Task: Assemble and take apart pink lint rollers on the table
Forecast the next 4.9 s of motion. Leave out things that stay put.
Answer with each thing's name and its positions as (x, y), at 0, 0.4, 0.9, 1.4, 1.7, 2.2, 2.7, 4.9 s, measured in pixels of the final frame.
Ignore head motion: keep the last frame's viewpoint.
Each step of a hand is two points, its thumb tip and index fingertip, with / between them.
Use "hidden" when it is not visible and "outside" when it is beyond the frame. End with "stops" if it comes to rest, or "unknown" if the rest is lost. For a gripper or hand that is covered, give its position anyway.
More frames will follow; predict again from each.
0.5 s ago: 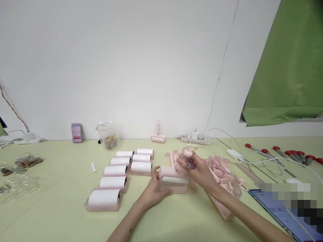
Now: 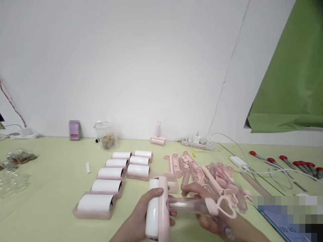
clear-handled screwdriver: (222, 225) (243, 198) (222, 208) (216, 167) (201, 157) (195, 219) (205, 227) hidden
pink lint roller frame: (164, 210) (155, 193) (160, 207) (158, 203) (160, 205) (169, 210) (179, 218) (171, 230)
white lint roll: (153, 212) (146, 197) (150, 206) (148, 202) (150, 205) (159, 213) (166, 217) (160, 218)
clear handle tube: (187, 205) (174, 184) (184, 208) (180, 198) (182, 202) (179, 204) (189, 222) hidden
pink handle cap with loop: (221, 207) (191, 176) (205, 207) (198, 163) (196, 150) hidden hidden hidden
left hand: (159, 185)/(169, 191) (155, 181)/(157, 181) (163, 195)/(167, 195) (157, 185)/(165, 191) (159, 187)/(168, 194) (170, 198)/(171, 192) (177, 227)/(186, 214) (176, 211)/(170, 206)
right hand: (201, 213)/(190, 192) (236, 185)/(221, 189) (201, 192)/(216, 215) (199, 160)/(202, 170) (195, 148)/(196, 156) (180, 193)/(178, 192) (188, 208)/(194, 222) unknown

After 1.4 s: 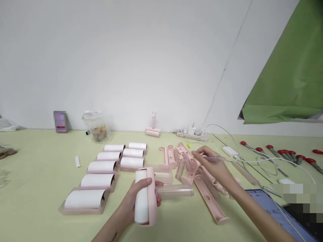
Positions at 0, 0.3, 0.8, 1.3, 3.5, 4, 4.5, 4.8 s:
clear-handled screwdriver: (212, 159) (197, 148) (190, 211) (199, 217) hidden (203, 208) (190, 228) (192, 227)
pink lint roller frame: (152, 196) (154, 199) (164, 204) (174, 212) (164, 220) (174, 204) (180, 207) (180, 207)
white lint roll: (142, 197) (144, 199) (153, 209) (161, 215) (155, 213) (143, 202) (153, 198) (153, 198)
clear handle tube: (175, 191) (178, 195) (174, 197) (184, 215) hidden hidden hidden hidden
pink handle cap with loop: (195, 155) (192, 142) hidden hidden hidden hidden hidden hidden
round pink end cap: hidden hidden hidden hidden hidden (144, 179) (156, 191) (157, 191)
left hand: (151, 178)/(159, 183) (154, 181)/(163, 187) (165, 192)/(165, 185) (172, 223)/(180, 207) (170, 203)/(165, 198) (152, 182)/(147, 183) (161, 202)/(157, 189) (159, 204)/(157, 190)
right hand: (195, 152)/(198, 161) (191, 139)/(191, 147) (175, 186)/(173, 185) (183, 200)/(188, 213) unknown

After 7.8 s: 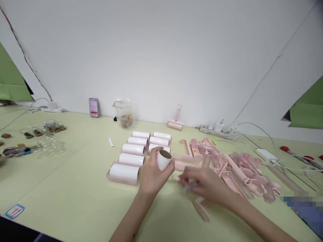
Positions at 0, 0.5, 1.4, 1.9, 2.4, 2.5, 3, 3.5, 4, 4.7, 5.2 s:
clear-handled screwdriver: (190, 186) (214, 169) (212, 206) (190, 132) (191, 136) (191, 137) (200, 158) (216, 194) outside (287, 192) (256, 203)
pink lint roller frame: (203, 207) (203, 207) (207, 200) (213, 185) stops
white lint roll: (163, 161) (193, 162) (169, 163) (159, 157) stops
translucent roller cover: (185, 163) (185, 163) (166, 170) (157, 163) stops
round pink end cap: (180, 179) (209, 163) hidden hidden hidden hidden hidden hidden hidden hidden hidden
pink lint roller frame: (176, 122) (176, 122) (176, 122) (176, 122) (178, 127) (183, 134) (188, 186) (193, 189) (237, 176) (172, 173) (182, 189)
white lint roll: (175, 126) (175, 126) (175, 126) (175, 126) (176, 131) (181, 138) (187, 194) (191, 198) (223, 176) (163, 173) (170, 188)
clear handle tube: (178, 114) (178, 114) (178, 114) (178, 114) (179, 118) (185, 123) (193, 175) (200, 180) (321, 181) (196, 168) (216, 193)
pink handle cap with loop: (180, 106) (180, 106) (180, 106) (180, 106) (181, 109) (187, 111) (197, 160) (206, 166) outside (222, 167) (244, 197)
translucent roller cover: (175, 127) (175, 127) (175, 127) (175, 127) (176, 132) (180, 141) (188, 200) (193, 203) (203, 191) stops
left hand: (170, 160)/(162, 149) (189, 167)/(186, 153) (165, 169)/(173, 162) (171, 176)/(177, 165) (178, 185)/(182, 175) (176, 185)/(181, 170) (187, 204)/(179, 179) (190, 208)/(181, 178) (192, 200)/(179, 165) (175, 163)/(180, 160) (177, 182)/(193, 176)
right hand: (184, 180)/(181, 184) (212, 166)/(207, 170) (222, 198)/(208, 196) (185, 132)/(184, 130) (180, 130)/(182, 128) (188, 140)/(190, 137) (204, 202)/(200, 179) (202, 188)/(200, 176) (316, 183)/(287, 165) (267, 170)/(251, 181) (232, 181)/(237, 204)

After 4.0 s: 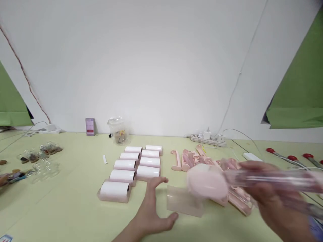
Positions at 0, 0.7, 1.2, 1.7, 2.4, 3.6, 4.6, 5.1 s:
clear-handled screwdriver: (293, 204) (250, 193) (230, 206) (214, 153) (194, 199) (197, 159) (202, 190) (213, 181)
pink lint roller frame: (212, 182) (161, 185) (168, 200) (160, 191) (169, 196) (163, 190) (172, 190) (184, 168)
white lint roll: (200, 183) (153, 186) (157, 200) (151, 189) (159, 195) (153, 189) (164, 191) (179, 158)
clear handle tube: (262, 179) (180, 178) (193, 200) (185, 190) (183, 190) (195, 162) hidden hidden
pink handle cap with loop: (314, 180) (200, 174) (216, 201) (207, 150) hidden hidden hidden hidden
left hand: (176, 211)/(165, 176) (160, 174)/(167, 172) (160, 194)/(175, 186) (156, 179)/(166, 173) (163, 184)/(175, 175) (157, 175)/(165, 176) (175, 186)/(170, 174) (191, 159)/(185, 153)
right hand: (257, 181)/(242, 167) (233, 173)/(224, 186) (209, 187)/(216, 210) (205, 148)/(204, 152) (179, 187)/(181, 183) (192, 152)/(195, 158) (184, 186)/(178, 182) (198, 166)/(188, 152)

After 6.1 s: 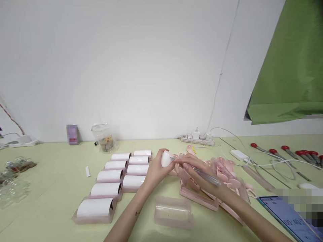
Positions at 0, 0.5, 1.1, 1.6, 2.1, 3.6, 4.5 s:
clear-handled screwdriver: (204, 176) (207, 175) (214, 224) (210, 230) (206, 233) (208, 190) (224, 186)
white lint roll: (166, 160) (167, 165) (159, 196) (159, 201) (159, 203) (186, 198) (179, 207)
round pink end cap: (169, 155) (170, 160) (164, 188) (165, 195) (165, 197) hidden hidden
left hand: (174, 161)/(170, 152) (174, 168)/(172, 159) (165, 201)/(165, 183) (166, 211)/(165, 188) (164, 212)/(166, 189) (198, 215)/(192, 186) (186, 221)/(184, 195)
right hand: (186, 166)/(174, 161) (188, 165)/(176, 166) (192, 207)/(180, 200) (191, 217)/(178, 213) (186, 219)/(174, 223) (199, 186)/(201, 192) (226, 179)/(224, 184)

